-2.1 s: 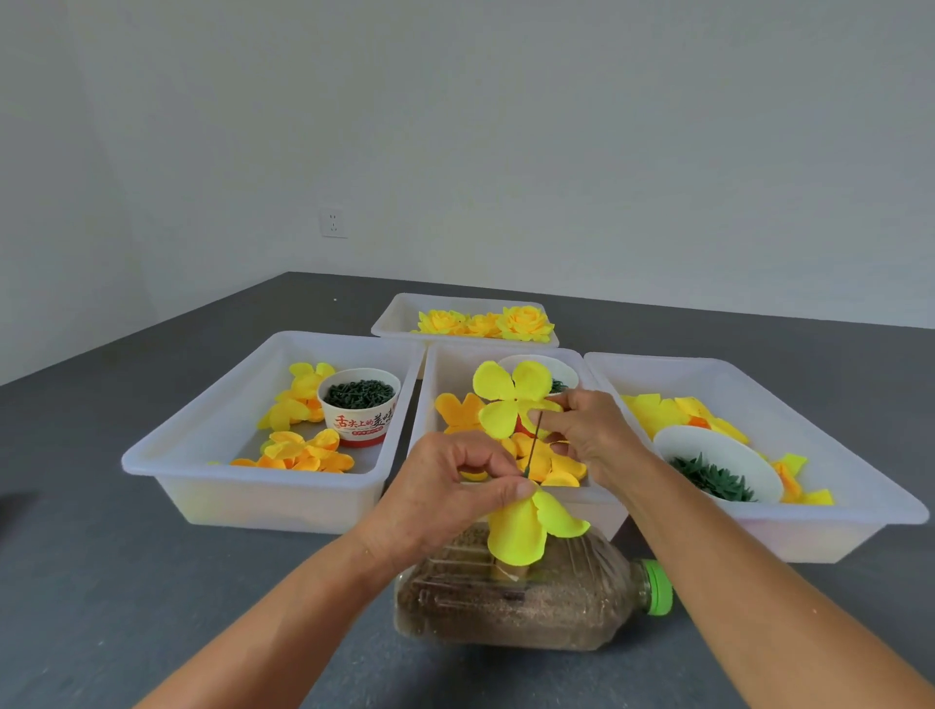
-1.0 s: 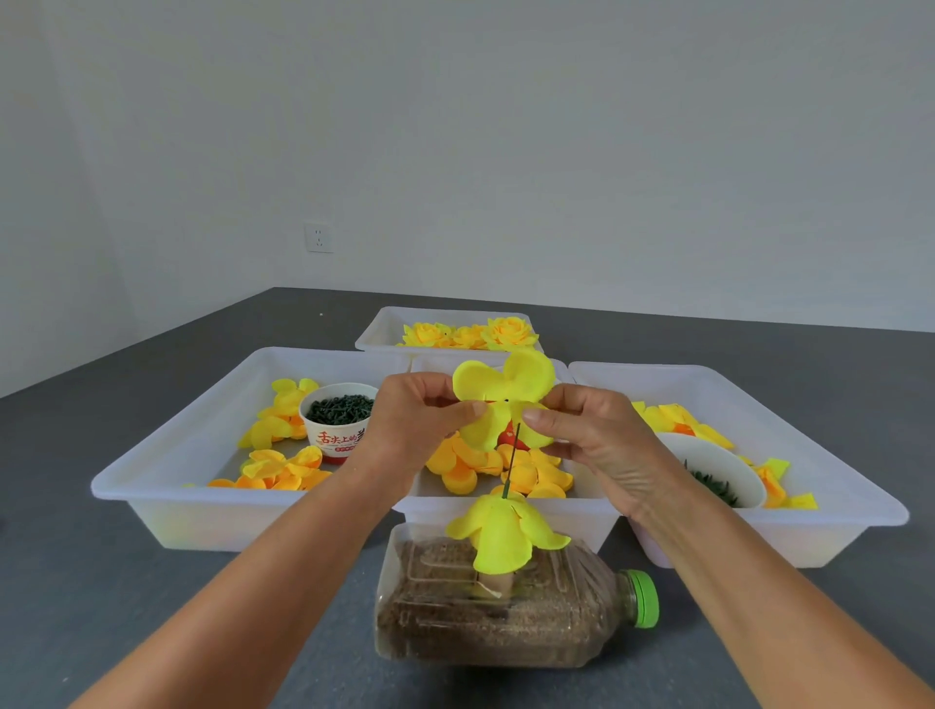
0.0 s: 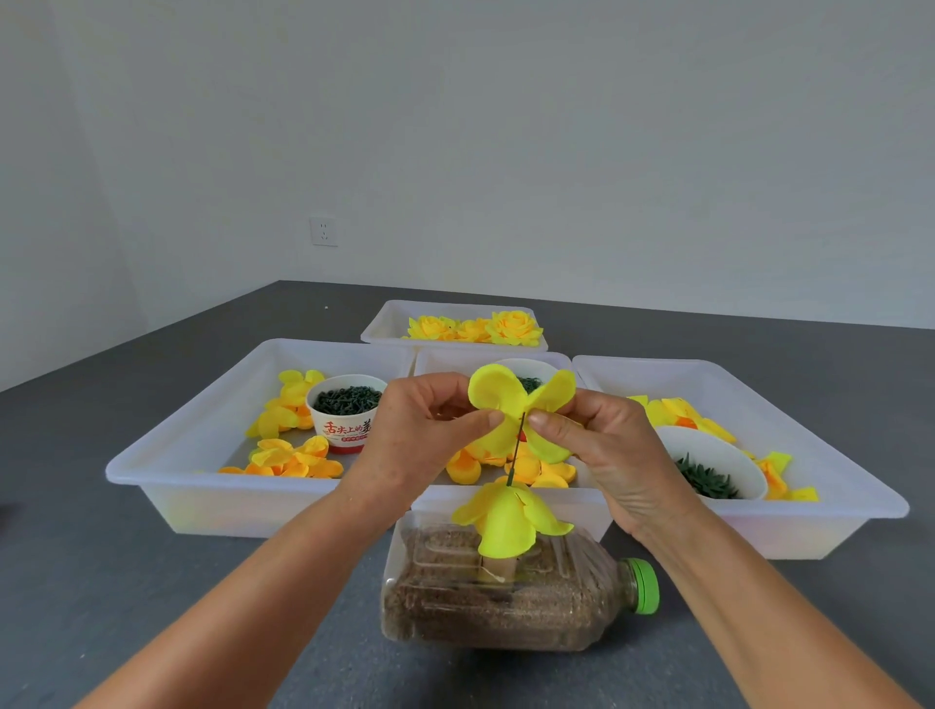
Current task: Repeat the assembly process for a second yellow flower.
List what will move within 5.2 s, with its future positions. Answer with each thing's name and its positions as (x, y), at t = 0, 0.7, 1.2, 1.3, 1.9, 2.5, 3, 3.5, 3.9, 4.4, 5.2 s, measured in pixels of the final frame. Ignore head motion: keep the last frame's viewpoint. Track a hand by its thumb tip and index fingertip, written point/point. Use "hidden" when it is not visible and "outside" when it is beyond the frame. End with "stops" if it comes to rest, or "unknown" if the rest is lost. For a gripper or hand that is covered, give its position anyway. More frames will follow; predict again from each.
yellow rounded four-petal layer: (523, 409) (526, 405) (522, 433) (521, 438) (515, 465) (516, 483) (513, 495) (512, 500) (512, 506) (509, 511) (508, 518)
left hand: (499, 415)/(503, 400) (506, 408)/(508, 396) (494, 422)/(500, 410) (491, 428)/(498, 416) (499, 469)/(503, 441) (489, 474)/(503, 463) (492, 487)/(501, 476) (484, 495)/(500, 481) (486, 503)/(499, 490) (477, 500)/(499, 487) (514, 484)/(509, 476)
right hand: (530, 421)/(520, 410) (538, 420)/(530, 401) (527, 441)/(523, 422) (532, 446)/(523, 426) (521, 466)/(520, 454) (526, 481)/(523, 464) (526, 484)/(522, 470) (526, 492)/(520, 479) (534, 499)/(518, 488) (554, 520)/(511, 498) (500, 490)/(508, 495)

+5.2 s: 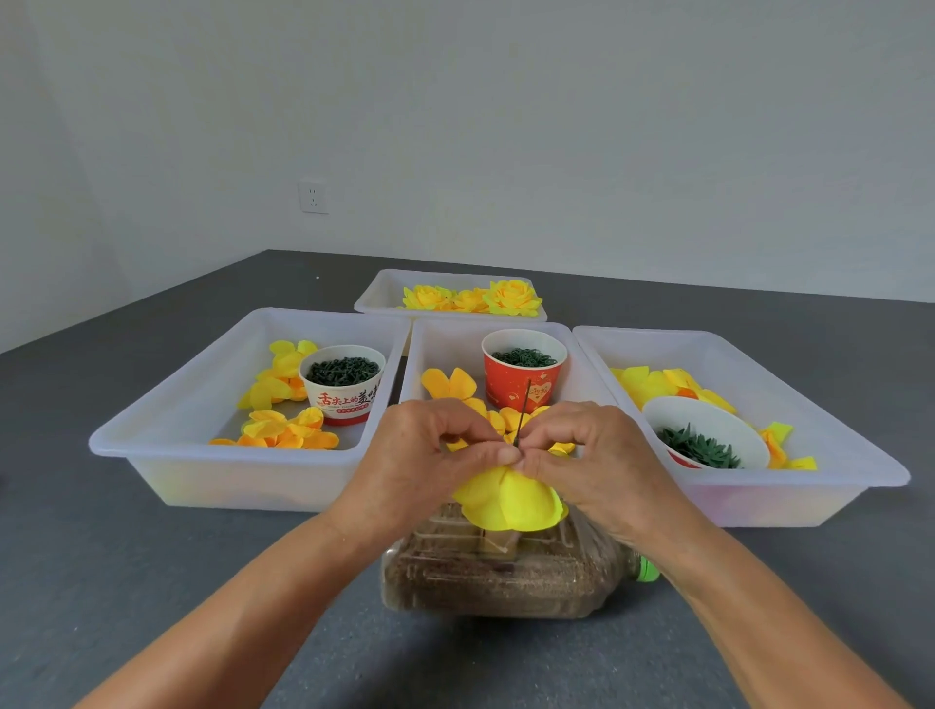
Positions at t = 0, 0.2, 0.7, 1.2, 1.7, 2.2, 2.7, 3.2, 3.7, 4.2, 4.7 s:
yellow pointed four-petal layer: hidden hidden hidden hidden hidden hidden (639, 364) (682, 329) (570, 360) (550, 376) (555, 359)
right hand: (503, 460)/(512, 466) (498, 459)/(512, 470) (511, 464)/(519, 455) (538, 430)/(541, 431) (647, 376)/(647, 371) (643, 389)/(641, 384) (651, 367)/(662, 372) (702, 321)/(705, 326) (586, 348)/(585, 331) (574, 374)/(559, 356) (559, 374)/(573, 384)

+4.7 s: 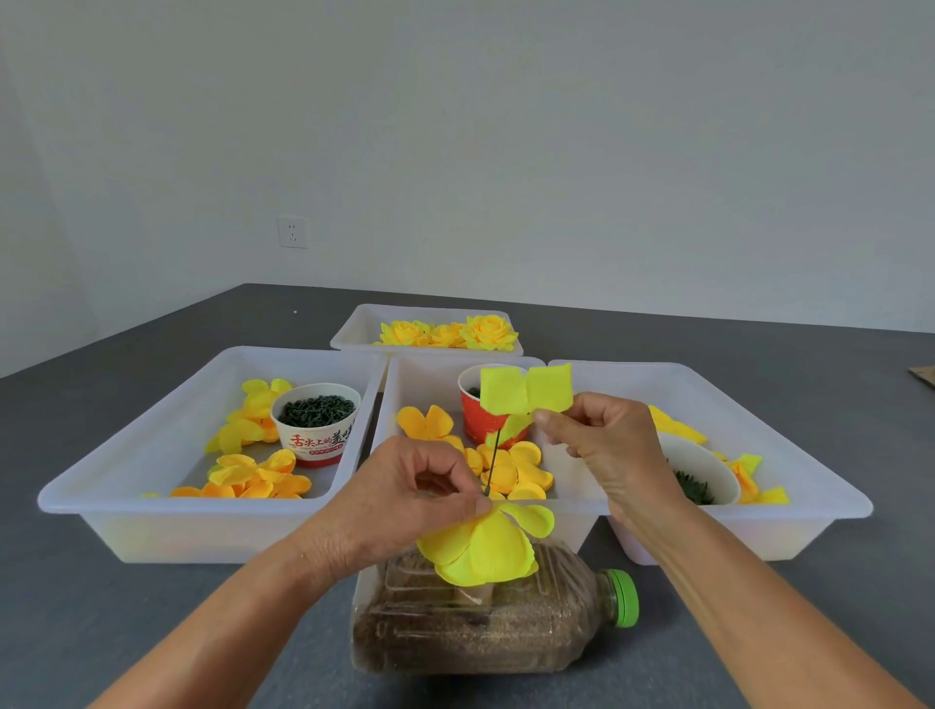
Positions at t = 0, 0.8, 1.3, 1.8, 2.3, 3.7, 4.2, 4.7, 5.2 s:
yellow pointed four-petal layer: (526, 401) (495, 414) (496, 431) (497, 433) (494, 435) (485, 494) (478, 505) (479, 508) (478, 516)
left hand: (489, 505)/(483, 511) (492, 501)/(489, 508) (490, 502)/(485, 507) (488, 502)/(483, 510) (485, 501)/(490, 499) (457, 480)/(463, 437) (443, 482)/(457, 470) (445, 488)/(463, 482) (444, 501)/(460, 506)
right hand: (531, 414)/(544, 426) (501, 428)/(497, 417) (497, 440)/(492, 429) (502, 439)/(493, 427) (498, 439)/(496, 425) (536, 450)/(501, 462) (512, 485)/(493, 494) (510, 487)/(495, 498) (513, 503)/(491, 513)

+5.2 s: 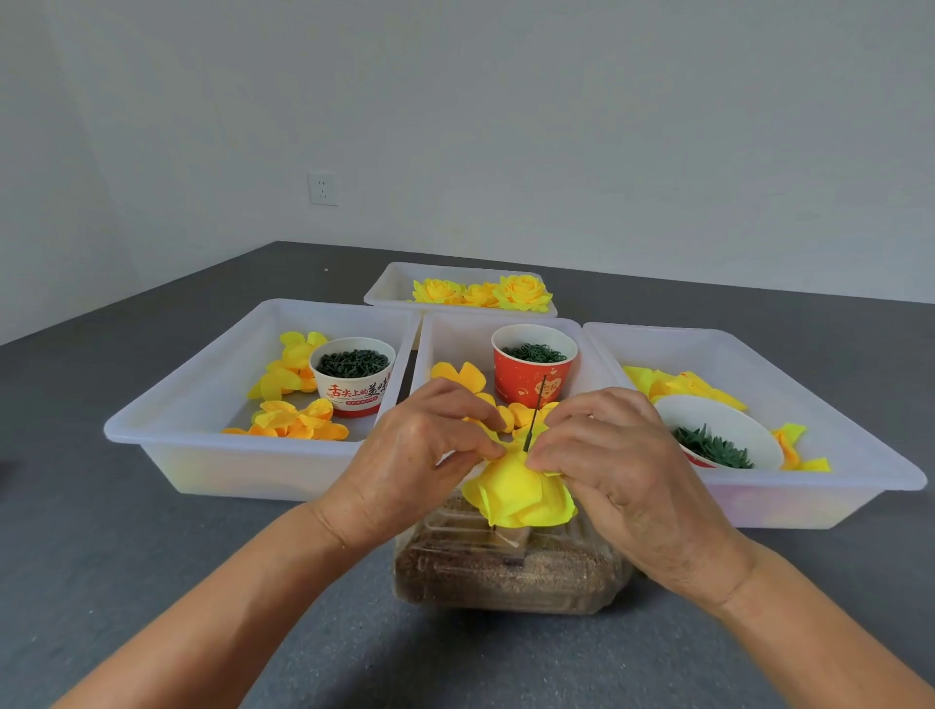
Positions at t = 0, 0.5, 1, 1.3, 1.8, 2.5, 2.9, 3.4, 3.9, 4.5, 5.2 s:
yellow pointed four-petal layer: (517, 465) (517, 476) (532, 476) stops
yellow pointed four-petal layer: hidden hidden hidden hidden (665, 344) (599, 351) (573, 351) (576, 376) (585, 370) (566, 366) (546, 369)
left hand: (484, 449)/(500, 454) (543, 443)/(527, 450) (548, 450)/(525, 461) (551, 451)/(528, 462) (547, 451)/(521, 460) (548, 450)/(522, 458) (548, 447)/(524, 455) (544, 446)/(524, 448) (547, 447)/(523, 456) (543, 448)/(522, 454) (548, 447)/(526, 461)
right hand: (555, 453)/(532, 461) (564, 486)/(531, 474) (650, 349)/(637, 348) (630, 374)/(654, 393) (662, 338)/(669, 327) (605, 343)/(623, 268) (586, 358)/(592, 344) (627, 376)/(586, 394) (604, 396)/(595, 386) (573, 359)/(574, 350) (550, 376)/(554, 353)

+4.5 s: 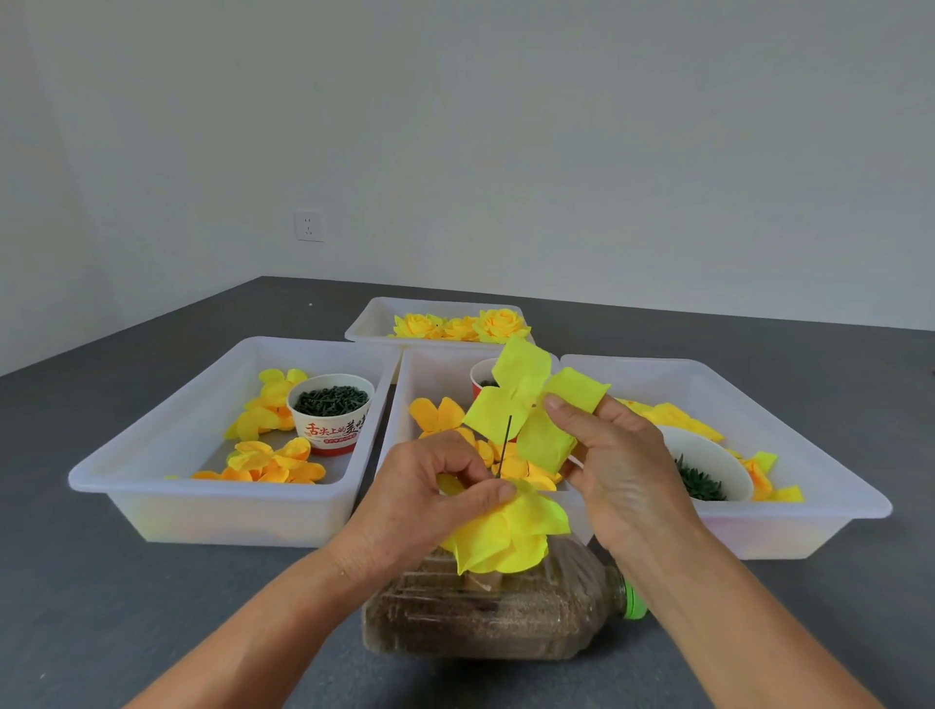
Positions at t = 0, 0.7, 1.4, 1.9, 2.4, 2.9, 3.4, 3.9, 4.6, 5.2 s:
yellow pointed four-petal layer: (533, 405) (510, 411) (505, 438) (506, 451) (502, 469) (501, 487) (501, 495) (498, 505) (498, 515) (509, 504)
left hand: (513, 487)/(493, 494) (516, 487)/(496, 501) (513, 488)/(498, 491) (505, 480)/(505, 471) (456, 455)/(475, 424) (466, 477)/(467, 470) (451, 488)/(480, 473) (453, 499)/(474, 496) (509, 476)/(509, 477) (518, 494)/(498, 503)
right hand: (540, 398)/(540, 389) (514, 418)/(517, 395) (533, 444)/(506, 432) (536, 446)/(505, 437) (514, 464)/(502, 448) (517, 475)/(508, 469) (521, 475)/(504, 470) (517, 481)/(507, 493) (520, 508)/(499, 504) (643, 404)/(635, 398)

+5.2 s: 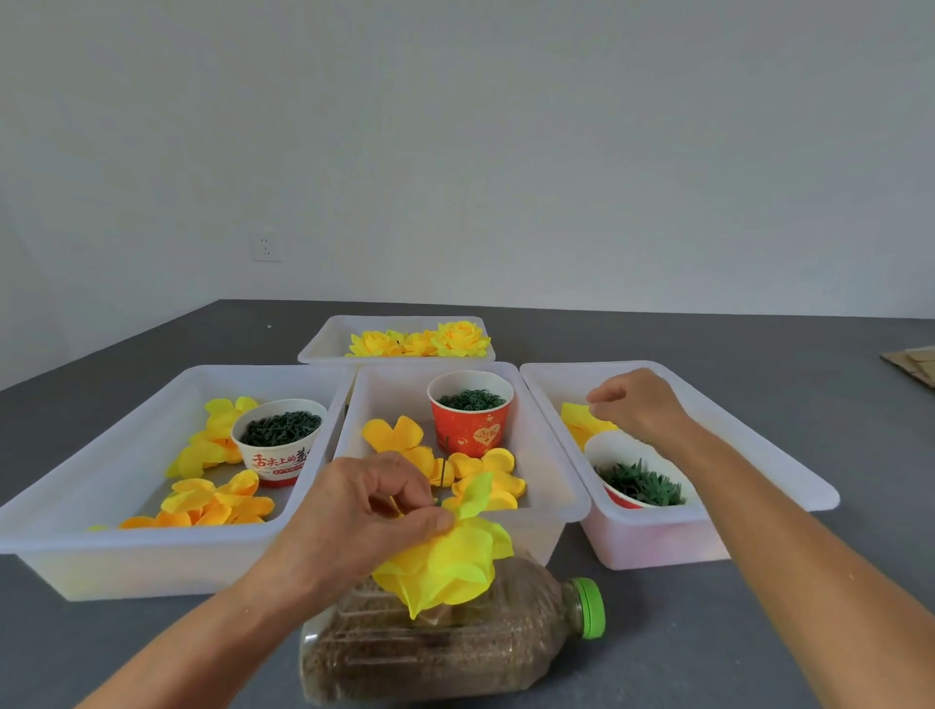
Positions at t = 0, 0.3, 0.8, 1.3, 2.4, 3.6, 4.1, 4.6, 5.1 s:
yellow pointed four-petal layer: hidden hidden hidden (578, 394) (457, 402) (453, 383) (443, 384) (437, 380) (439, 400)
left hand: (456, 519)/(436, 529) (461, 522)/(437, 528) (450, 514)/(433, 525) (454, 514)/(434, 523) (385, 387)/(399, 407) (386, 403)/(398, 366) (433, 406)/(436, 375) (405, 381)/(419, 372) (405, 399)/(419, 384)
right hand: (597, 409)/(590, 404) (576, 451)/(589, 436) (569, 432)/(557, 404) (597, 391)/(591, 390) (462, 382)/(459, 367) (490, 371)/(479, 372) (492, 376)/(489, 347) (473, 398)/(462, 364) (469, 388)/(450, 363)

